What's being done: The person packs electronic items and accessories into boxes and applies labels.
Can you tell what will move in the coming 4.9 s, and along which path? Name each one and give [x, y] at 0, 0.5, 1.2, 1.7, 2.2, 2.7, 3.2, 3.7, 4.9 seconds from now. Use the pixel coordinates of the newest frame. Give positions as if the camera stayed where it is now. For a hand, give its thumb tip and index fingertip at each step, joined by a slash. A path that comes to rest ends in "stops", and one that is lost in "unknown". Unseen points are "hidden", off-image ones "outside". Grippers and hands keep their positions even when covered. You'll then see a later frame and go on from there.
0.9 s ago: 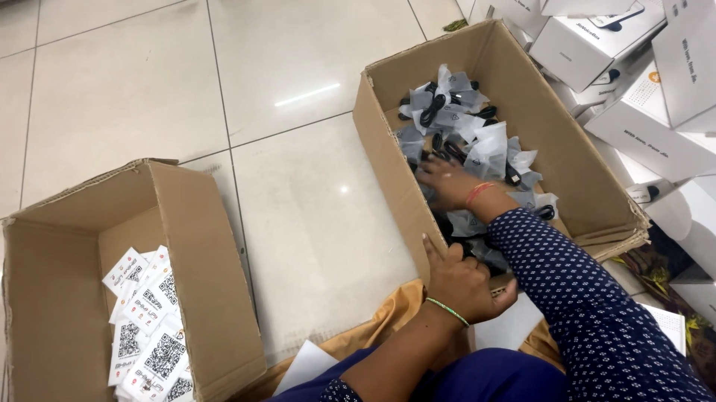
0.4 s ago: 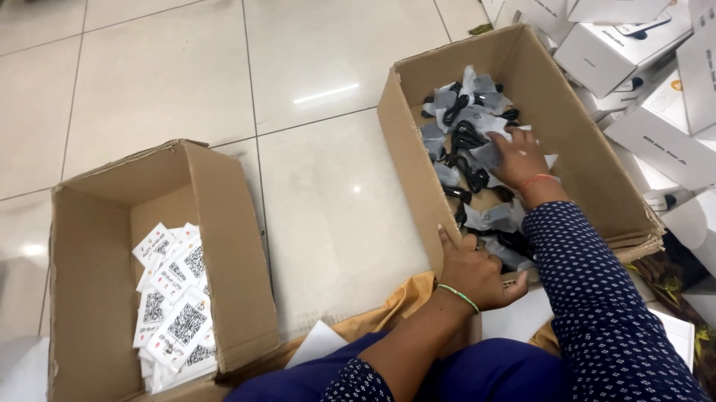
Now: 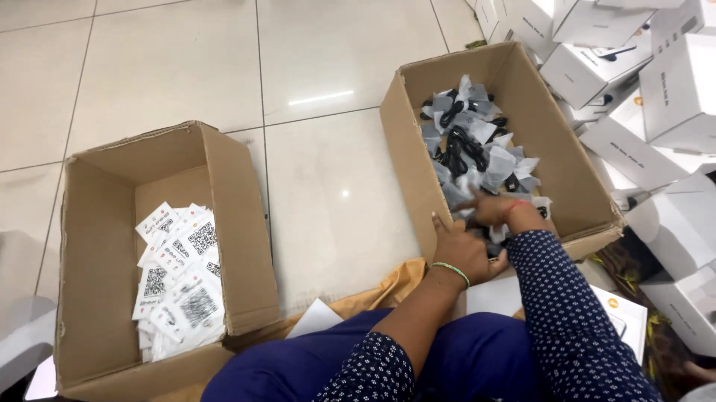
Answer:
bunch of black cables in translucent wrappers: [475, 168] [484, 164] [478, 168] [483, 165] [484, 166] [494, 173] stops
left hand: [505, 257]/[476, 250] [469, 265]/[473, 232] [453, 274]/[462, 242] [458, 264]/[468, 249] [453, 263]/[468, 240] [440, 274]/[451, 249] [391, 302]/[391, 257] [329, 287]/[316, 261] [318, 280]/[307, 256]
right hand: [470, 224]/[455, 206] [471, 216]/[470, 211] [454, 217]/[456, 211] [478, 194]/[496, 177] [459, 201]/[455, 193] [428, 224]/[446, 193] [390, 256]/[411, 225] [323, 288]/[323, 255] [317, 282]/[307, 249]

